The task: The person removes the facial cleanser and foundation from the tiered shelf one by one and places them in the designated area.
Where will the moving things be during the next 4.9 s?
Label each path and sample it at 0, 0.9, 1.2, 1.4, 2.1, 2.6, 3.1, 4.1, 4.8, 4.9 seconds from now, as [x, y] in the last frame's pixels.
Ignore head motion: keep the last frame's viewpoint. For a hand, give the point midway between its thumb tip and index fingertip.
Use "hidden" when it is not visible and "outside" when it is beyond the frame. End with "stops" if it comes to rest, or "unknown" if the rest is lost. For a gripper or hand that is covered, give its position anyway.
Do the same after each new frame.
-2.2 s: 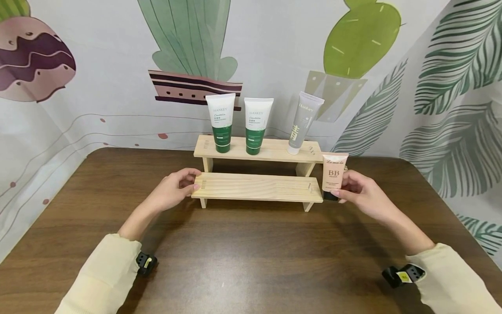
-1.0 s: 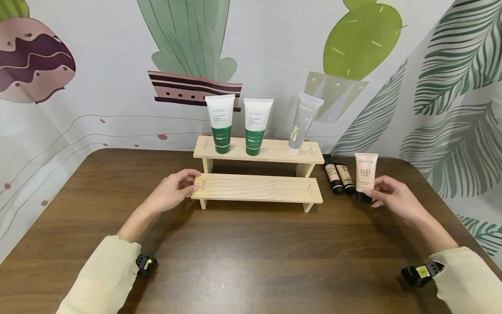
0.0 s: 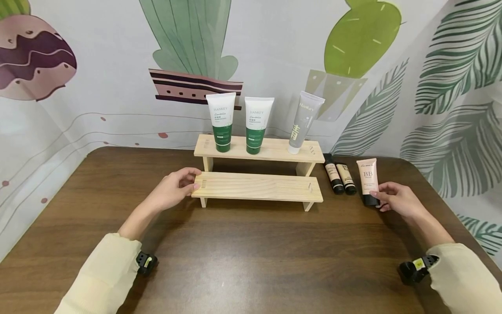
peach BB cream tube with black cap: [369, 181] [368, 186] [363, 183] [361, 180] [359, 177] stops
right hand: [375, 193] [377, 191] [372, 188] [369, 185] [367, 182] [369, 182] [374, 180] [343, 173] [312, 174] [307, 173]

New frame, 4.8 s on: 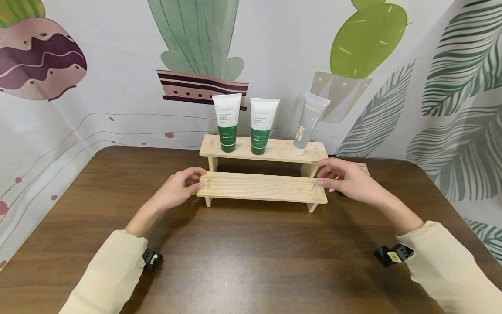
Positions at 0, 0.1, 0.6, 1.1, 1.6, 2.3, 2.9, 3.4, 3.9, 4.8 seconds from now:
right hand: [317, 175] [311, 174] [284, 169] [260, 159] [240, 151] [232, 144] stops

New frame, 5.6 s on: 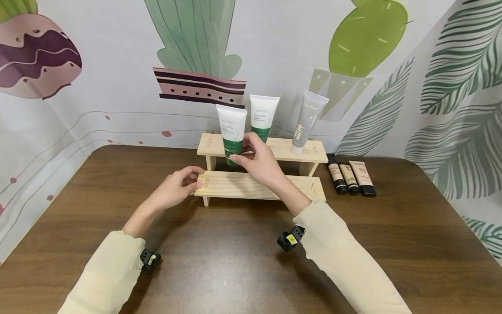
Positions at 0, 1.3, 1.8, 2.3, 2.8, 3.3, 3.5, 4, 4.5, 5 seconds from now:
white and green facial cleanser tube: [232, 135] [274, 148] [294, 153] [316, 155] [338, 162] [353, 183] [356, 192] [359, 211] [357, 218] [355, 220]
right hand: [234, 148] [277, 161] [298, 166] [318, 167] [341, 175] [357, 198] [362, 207] [367, 224] [365, 231] [364, 231]

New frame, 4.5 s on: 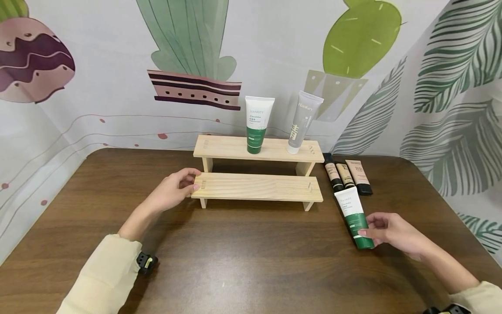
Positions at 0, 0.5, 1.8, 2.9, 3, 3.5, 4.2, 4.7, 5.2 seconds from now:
right hand: [362, 229] [361, 229] [364, 222] [362, 219] [362, 219] [365, 215] [361, 206] [347, 196] [329, 189]

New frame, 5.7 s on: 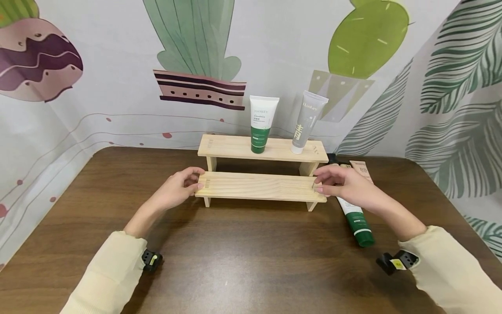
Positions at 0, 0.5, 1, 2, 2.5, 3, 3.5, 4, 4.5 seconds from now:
right hand: [316, 184] [302, 176] [290, 166] [271, 144] [264, 140] [263, 139] [262, 138] [263, 139] [265, 142]

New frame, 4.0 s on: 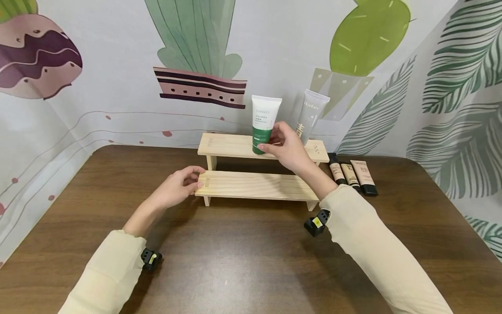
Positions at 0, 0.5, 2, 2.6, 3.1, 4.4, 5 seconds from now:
white and green facial cleanser tube: [263, 125] [266, 127] [291, 147] [306, 152] [322, 158] [383, 197] [384, 210]
right hand: [264, 138] [266, 141] [294, 161] [309, 166] [324, 173] [390, 211] [393, 225]

